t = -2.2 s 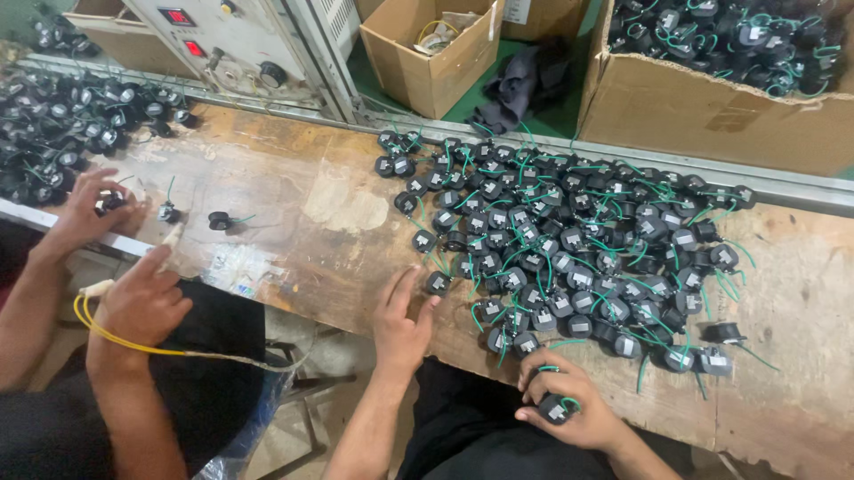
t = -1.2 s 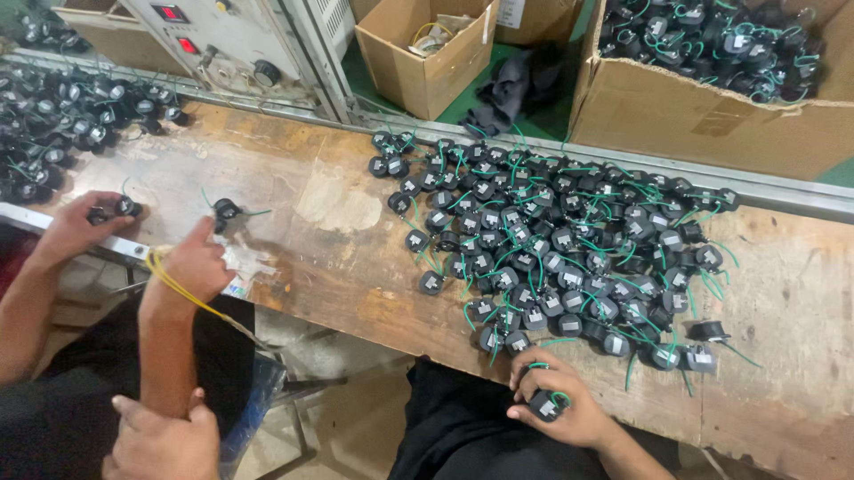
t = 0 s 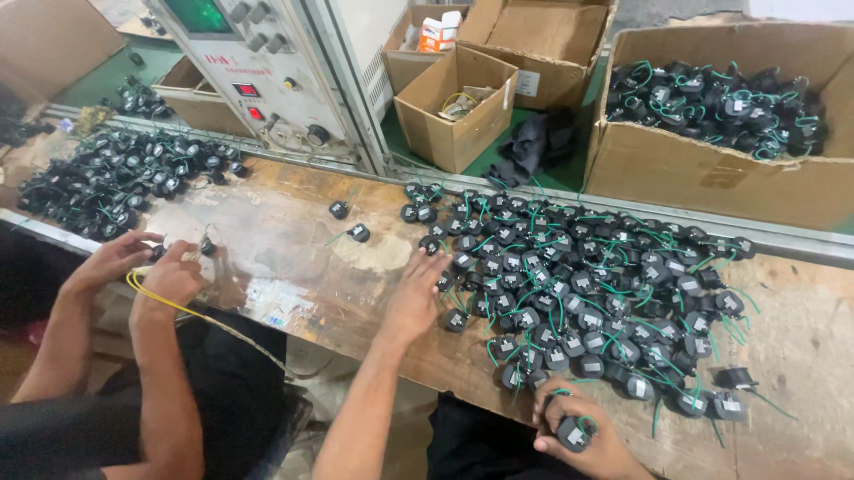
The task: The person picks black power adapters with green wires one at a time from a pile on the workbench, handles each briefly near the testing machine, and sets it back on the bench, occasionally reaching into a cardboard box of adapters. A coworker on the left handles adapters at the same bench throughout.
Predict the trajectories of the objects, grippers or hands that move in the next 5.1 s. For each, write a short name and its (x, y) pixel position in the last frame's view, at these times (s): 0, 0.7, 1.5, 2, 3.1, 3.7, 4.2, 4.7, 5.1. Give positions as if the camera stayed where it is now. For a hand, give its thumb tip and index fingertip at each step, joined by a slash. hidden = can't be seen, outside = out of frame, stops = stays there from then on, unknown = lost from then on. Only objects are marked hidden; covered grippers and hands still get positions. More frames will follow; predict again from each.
black adapter with green wire: (574, 433) (602, 431) (567, 447) (673, 394) hidden hidden hidden hidden hidden
black adapter with green wire: (539, 380) (578, 413) (545, 430) (637, 373) hidden hidden hidden hidden hidden
left hand: (431, 287)/(444, 253) (430, 319)/(431, 310) (548, 422)/(521, 394) (443, 362)/(435, 351) (450, 377)/(434, 362) (458, 364)/(446, 347) (484, 356)/(477, 338) (567, 388)/(579, 380) (579, 419)/(556, 393)
right hand: (534, 445)/(557, 433) (570, 438)/(561, 405) (532, 445)/(537, 416) (614, 391)/(623, 365) (633, 73)/(635, 63) (654, 20)/(652, 17) (647, 306)/(652, 301) (552, 447)/(557, 371) (563, 435)/(565, 405)

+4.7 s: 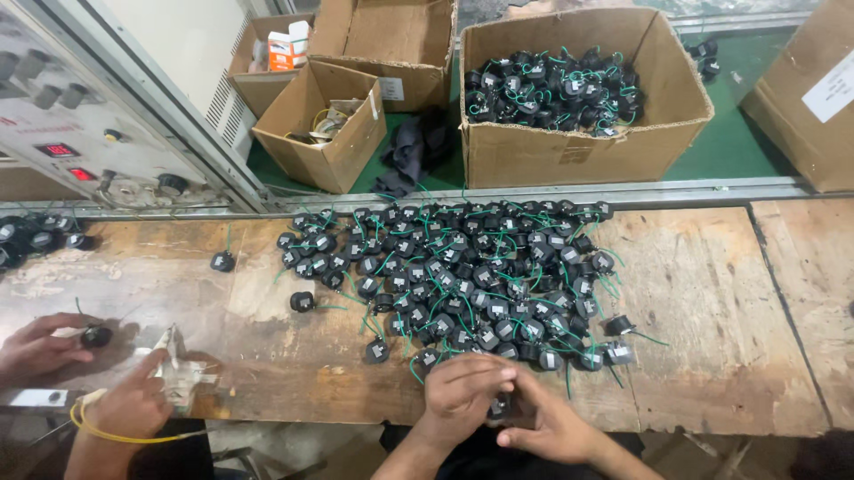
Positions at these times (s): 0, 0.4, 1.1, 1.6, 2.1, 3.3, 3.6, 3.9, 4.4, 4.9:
black adapter with green wire: (499, 404) (497, 395) (518, 73) hidden hidden hidden hidden hidden hidden hidden
black adapter with green wire: hidden hidden hidden hidden (522, 401) (512, 400) (509, 394) (636, 94) hidden hidden
left hand: (498, 382)/(506, 374) (516, 405)/(491, 388) (380, 377)/(366, 379) (380, 376)/(371, 376) (498, 375)/(500, 355) (515, 398)/(494, 383) (495, 397)/(481, 387) (360, 380)/(347, 372) (375, 379)/(367, 374) (384, 369)/(371, 361)
right hand: (500, 435)/(488, 361) (507, 417)/(503, 388) (497, 81)/(497, 66) (499, 31)/(495, 32) (513, 366)/(506, 383) (515, 419)/(517, 340) (529, 397)/(500, 343) (630, 121)/(685, 65) (506, 82)/(504, 73) (549, 127)/(531, 131)

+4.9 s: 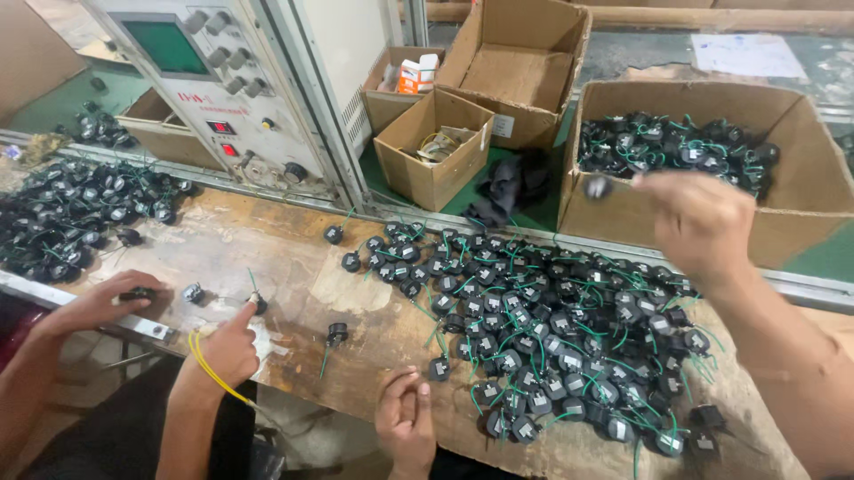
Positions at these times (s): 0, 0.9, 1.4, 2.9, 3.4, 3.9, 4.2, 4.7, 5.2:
black adapter with green wire: (598, 188) (564, 460) (638, 309) hidden hidden hidden hidden hidden hidden
left hand: (433, 383)/(424, 372) (553, 471)/(546, 453) (388, 411)/(365, 403) (223, 315)/(228, 318) (240, 315)/(239, 322) (415, 466)/(400, 407) (449, 477)/(452, 445) outside (441, 377)/(422, 333)
right hand: (661, 185)/(641, 186) (545, 477)/(540, 441) (621, 325)/(619, 294) (543, 466)/(534, 457) (544, 449)/(538, 438) (534, 460)/(528, 449) (538, 452)/(530, 440) (538, 451)/(531, 441) (677, 434)/(587, 376)

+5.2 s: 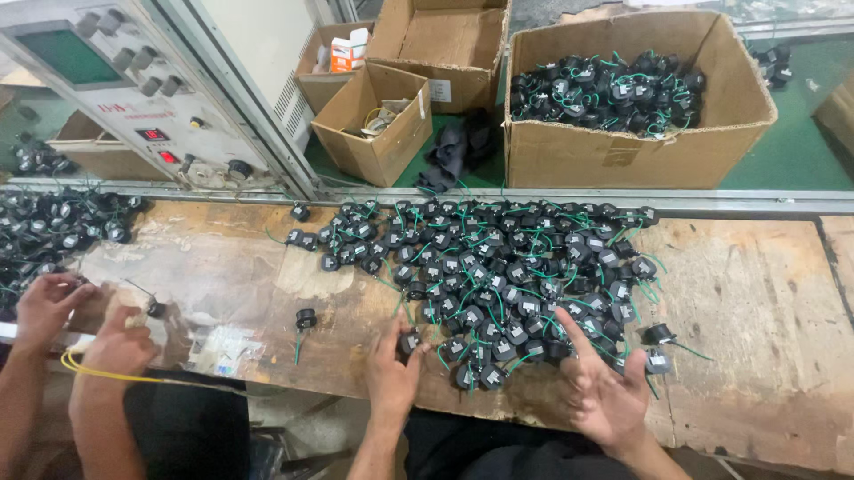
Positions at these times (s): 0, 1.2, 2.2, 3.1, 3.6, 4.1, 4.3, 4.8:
black adapter with green wire: (408, 343) (536, 411) (536, 419) (530, 397) (531, 419) (548, 387) (545, 396) (558, 414)
left hand: (424, 350)/(400, 311) (414, 347)/(410, 336) (533, 436)/(518, 413) (501, 381)/(505, 378) (510, 414)/(489, 401) (81, 314)/(156, 277) outside (431, 365)/(445, 352)
right hand: (640, 359)/(557, 323) (510, 420)/(514, 397) (519, 437)/(514, 415) (517, 428)/(508, 372) (513, 431)/(509, 399) (560, 402)/(534, 381) (557, 412)/(527, 388) (539, 442)/(538, 417)

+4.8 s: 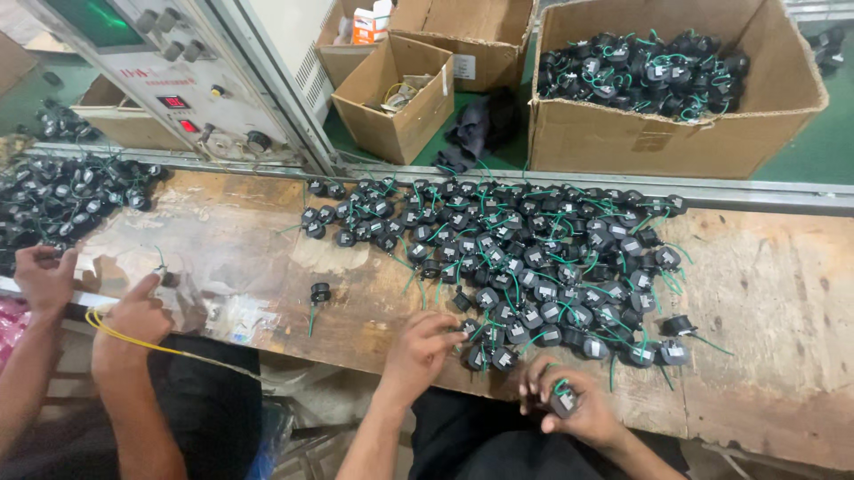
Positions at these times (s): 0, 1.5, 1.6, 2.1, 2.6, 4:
black adapter with green wire: (566, 400) (558, 370) (563, 363) (556, 369) (562, 356) (634, 182)
black adapter with green wire: (471, 329) (578, 386) (582, 381) (575, 391) (589, 352) (664, 187)
black adapter with green wire: hidden (426, 291) (432, 317) (527, 375) (557, 376) (603, 193)
left hand: (441, 345)/(455, 333) (423, 294)/(419, 280) (427, 314)/(420, 303) (514, 379)/(505, 368) (476, 299)/(462, 279) (438, 312)/(438, 292)
right hand: (545, 426)/(546, 401) (563, 393)/(542, 357) (570, 388)/(547, 350) (535, 394)/(541, 363) (584, 368)/(569, 333) (614, 199)/(639, 157)

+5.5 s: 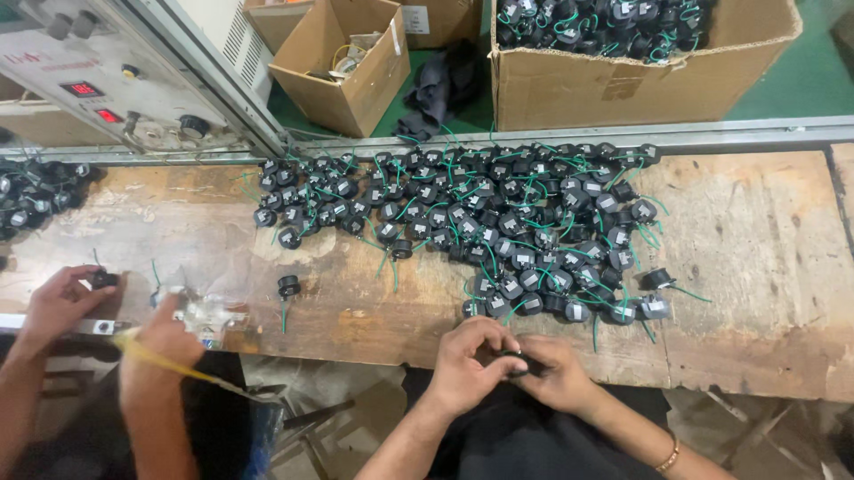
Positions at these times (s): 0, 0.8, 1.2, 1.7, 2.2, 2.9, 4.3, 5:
black adapter with green wire: (518, 364) (518, 364) (523, 360) (532, 355) (521, 355) (501, 354) (497, 355) (536, 349)
black adapter with green wire: hidden (414, 296) (438, 325) (459, 325) (445, 310) (445, 310) hidden hidden
left hand: (521, 363)/(498, 350) (434, 303)/(408, 265) (448, 333)/(437, 312) (475, 322)/(458, 287) (430, 291)/(434, 279) (501, 328)/(505, 317) (497, 335)/(495, 325) (434, 304)/(435, 288)
right hand: (506, 374)/(505, 354) (504, 372)/(497, 358) (506, 368)/(501, 356) (513, 361)/(512, 348) (499, 359)/(500, 349) (490, 371)/(482, 343) (481, 375)/(483, 331) (497, 361)/(513, 347)

